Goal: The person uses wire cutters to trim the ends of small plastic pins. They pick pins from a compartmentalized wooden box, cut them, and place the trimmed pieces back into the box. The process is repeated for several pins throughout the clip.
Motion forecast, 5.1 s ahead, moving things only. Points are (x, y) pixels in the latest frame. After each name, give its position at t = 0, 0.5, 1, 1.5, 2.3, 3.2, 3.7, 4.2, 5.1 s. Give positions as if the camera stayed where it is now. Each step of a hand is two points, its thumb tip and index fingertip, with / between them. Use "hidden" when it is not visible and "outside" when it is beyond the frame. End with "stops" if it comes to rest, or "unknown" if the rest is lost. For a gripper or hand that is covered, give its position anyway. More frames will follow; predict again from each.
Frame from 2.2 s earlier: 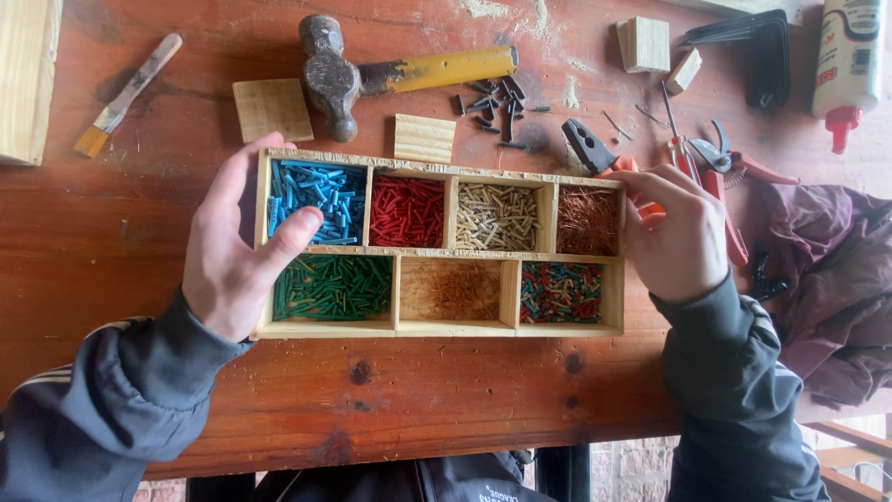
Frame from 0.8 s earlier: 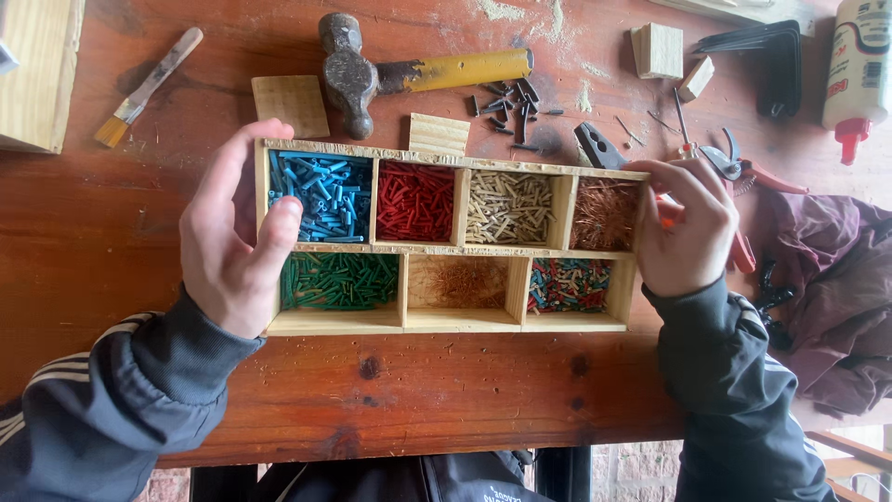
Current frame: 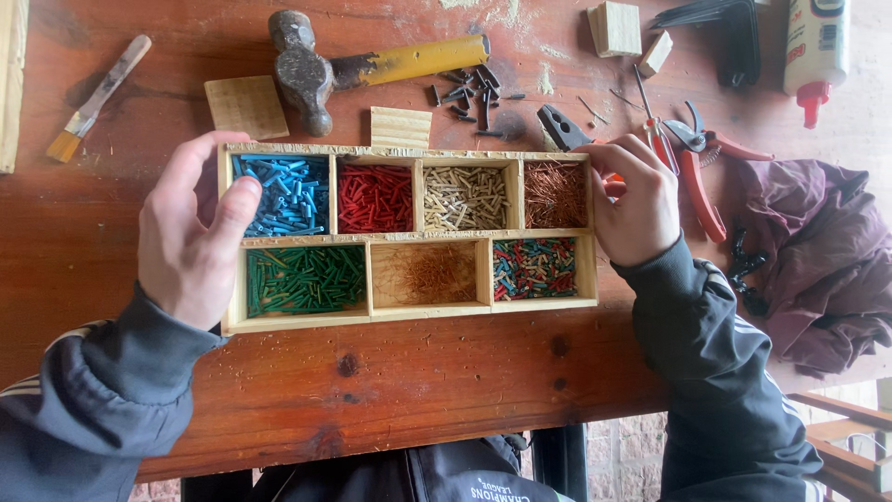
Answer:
left hand: (249, 184)/(251, 149) (219, 173)/(231, 145) (241, 190)/(257, 194) (445, 291)/(434, 286) (407, 190)/(394, 195) (350, 162)/(321, 172) (355, 176)/(332, 183) (365, 187)/(341, 196) (499, 356)/(494, 330)
right hand: (590, 161)/(573, 157) (532, 266)/(529, 249) (511, 263)/(511, 258) (518, 283)/(510, 272) (554, 241)/(553, 238) (532, 270)/(528, 254) (517, 272)/(507, 259) (520, 272)/(516, 262) (503, 342)/(498, 328)

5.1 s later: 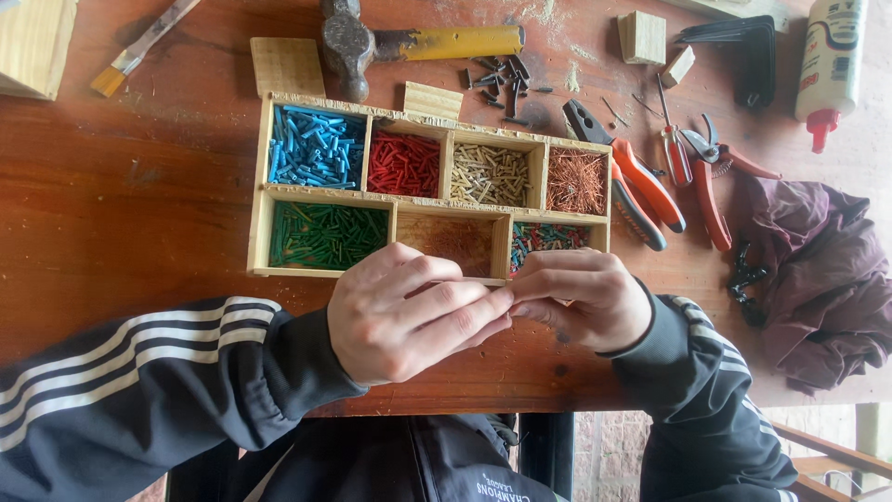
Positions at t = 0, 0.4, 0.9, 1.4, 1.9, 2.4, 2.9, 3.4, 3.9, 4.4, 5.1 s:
left hand: (514, 317)/(512, 289) (506, 320)/(503, 304) (491, 230)/(478, 225) (479, 159)/(498, 141) (353, 138)/(411, 142) (366, 155)/(405, 154) (372, 161)/(405, 159) (358, 140)/(387, 139) (488, 328)/(473, 265) (453, 307)/(454, 287) (328, 240)/(318, 212)
right hand: (514, 312)/(510, 299) (505, 315)/(496, 298) (545, 272)/(538, 255) (569, 242)/(566, 226) (531, 262)/(514, 233) (532, 254)/(525, 245) (541, 247)/(534, 237) (552, 242)/(548, 240) (535, 292)/(546, 278) (554, 334)/(531, 315) (583, 234)/(584, 229)

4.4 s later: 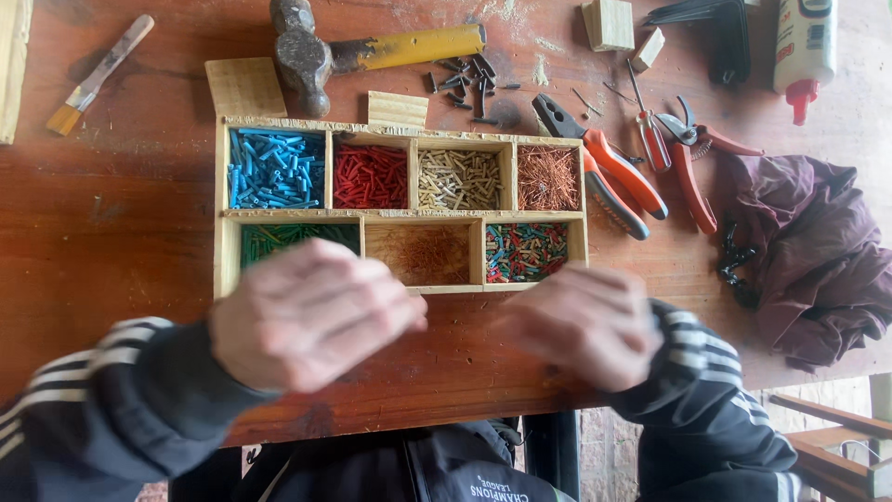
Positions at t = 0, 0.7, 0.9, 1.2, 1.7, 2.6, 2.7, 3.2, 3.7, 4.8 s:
small red plastic pin: hidden hidden hidden hidden hidden (526, 273) (516, 284) (523, 305) (513, 306) (496, 289)
left hand: (416, 322)/(418, 300) (291, 262)/(278, 233) (292, 248)/(278, 228) (291, 243)/(281, 221) (293, 227)/(277, 220) (406, 257)/(393, 241) (441, 281)/(441, 254) (518, 307)/(522, 296) (505, 301)/(507, 298) (492, 290)/(494, 274)
right hand: (527, 339)/(501, 322) (559, 230)/(559, 225) (559, 227)/(570, 240) (563, 242)/(559, 233) (557, 243)/(551, 241) (547, 270)/(539, 259) (541, 282)/(530, 272) (526, 296)/(516, 288) (518, 305)/(512, 292) (502, 302)/(502, 290)

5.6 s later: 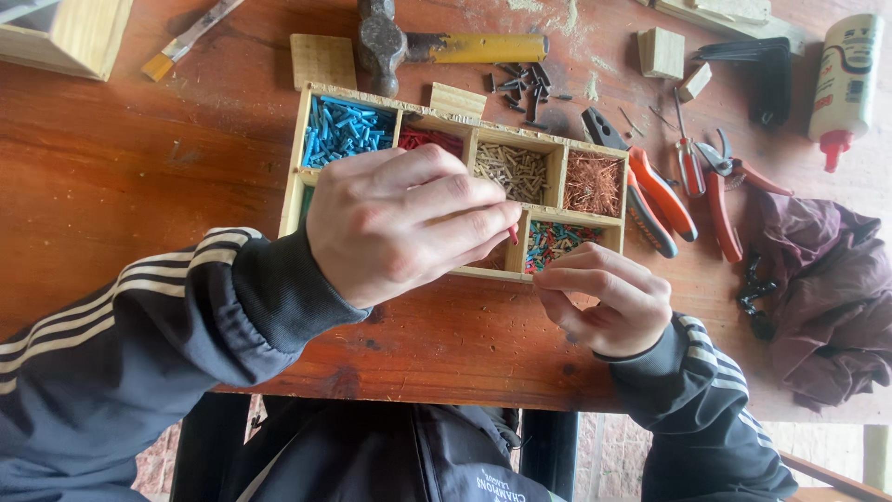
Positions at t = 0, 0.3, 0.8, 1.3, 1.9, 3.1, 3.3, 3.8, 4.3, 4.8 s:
left hand: (511, 208)/(510, 211) (506, 205)/(499, 212) (508, 204)/(501, 211) (512, 214)/(508, 219) (509, 218)/(505, 219) (491, 195)/(453, 209) (490, 195)/(453, 210) (525, 255)/(509, 233) (526, 260)/(513, 257) (528, 258)/(506, 264)
right hand: (541, 284)/(541, 278) (539, 285)/(539, 277) (539, 284)/(540, 277) (539, 283)/(538, 279) (539, 281)/(548, 268) (552, 225)/(545, 220) (552, 227)/(539, 222) (539, 256)/(537, 244) (525, 274)/(523, 260) (521, 274)/(520, 259)

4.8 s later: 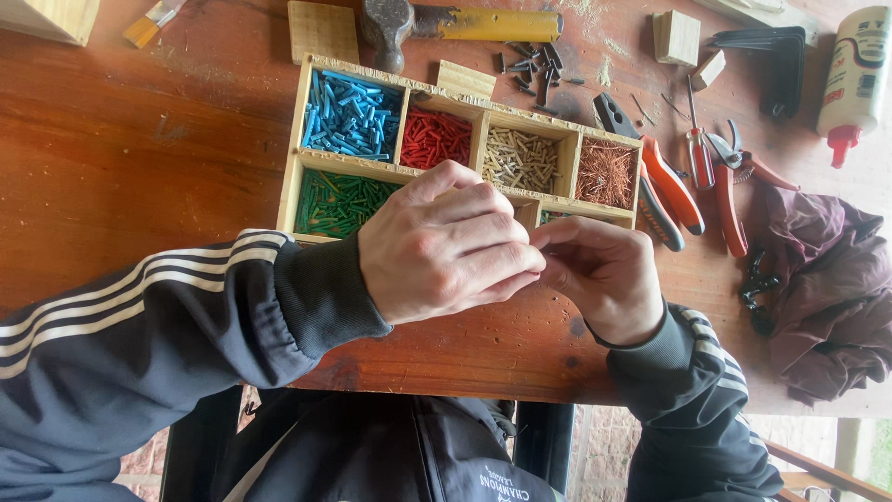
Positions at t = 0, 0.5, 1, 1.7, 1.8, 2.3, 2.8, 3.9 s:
left hand: (546, 251)/(523, 257) (527, 212)/(512, 201) (442, 97)/(444, 92) (437, 126)/(426, 127) (439, 124)/(425, 128) (440, 133)/(432, 130) (443, 134)/(434, 138) (504, 248)/(498, 229)
right hand: (531, 266)/(530, 250) (535, 264)/(556, 268) (608, 216)/(619, 227) (568, 239)/(551, 221) (556, 240)/(547, 221) (556, 241)/(549, 232) (553, 241)/(547, 235) (507, 256)/(506, 243)

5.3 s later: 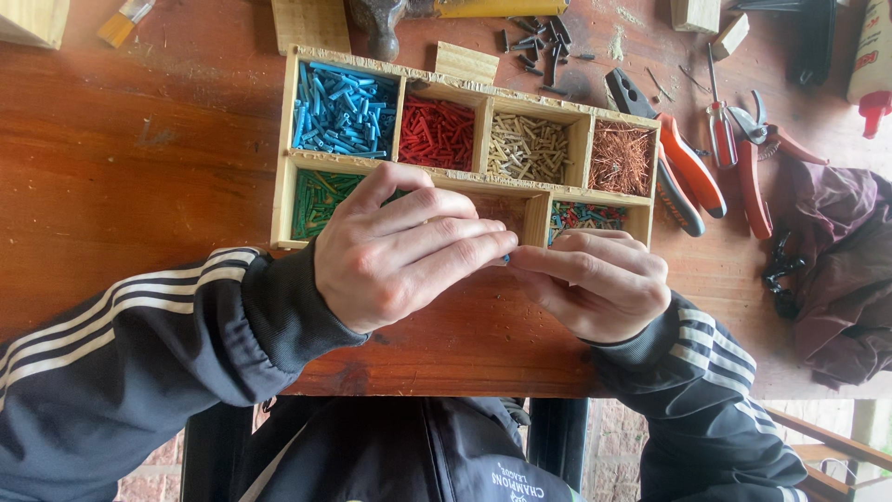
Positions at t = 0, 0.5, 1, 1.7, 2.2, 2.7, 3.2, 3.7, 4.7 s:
small blue plastic pin: (507, 258) (504, 264) (501, 263) (366, 94) hidden hidden hidden hidden hidden
left hand: (496, 235)/(510, 229) (500, 236)/(506, 237) (502, 237)/(499, 240) (362, 78)/(349, 85) (440, 195)/(396, 174) (445, 170)/(396, 198) (443, 172)/(402, 191) (447, 174)/(406, 189) (517, 264)/(517, 239)
right hand: (518, 269)/(516, 252) (514, 277)/(516, 253) (509, 273)/(514, 254) (584, 243)/(571, 230) (587, 202)/(582, 200) (574, 238)/(564, 214) (570, 235)/(560, 225) (569, 235)/(563, 227) (523, 240)/(523, 236)

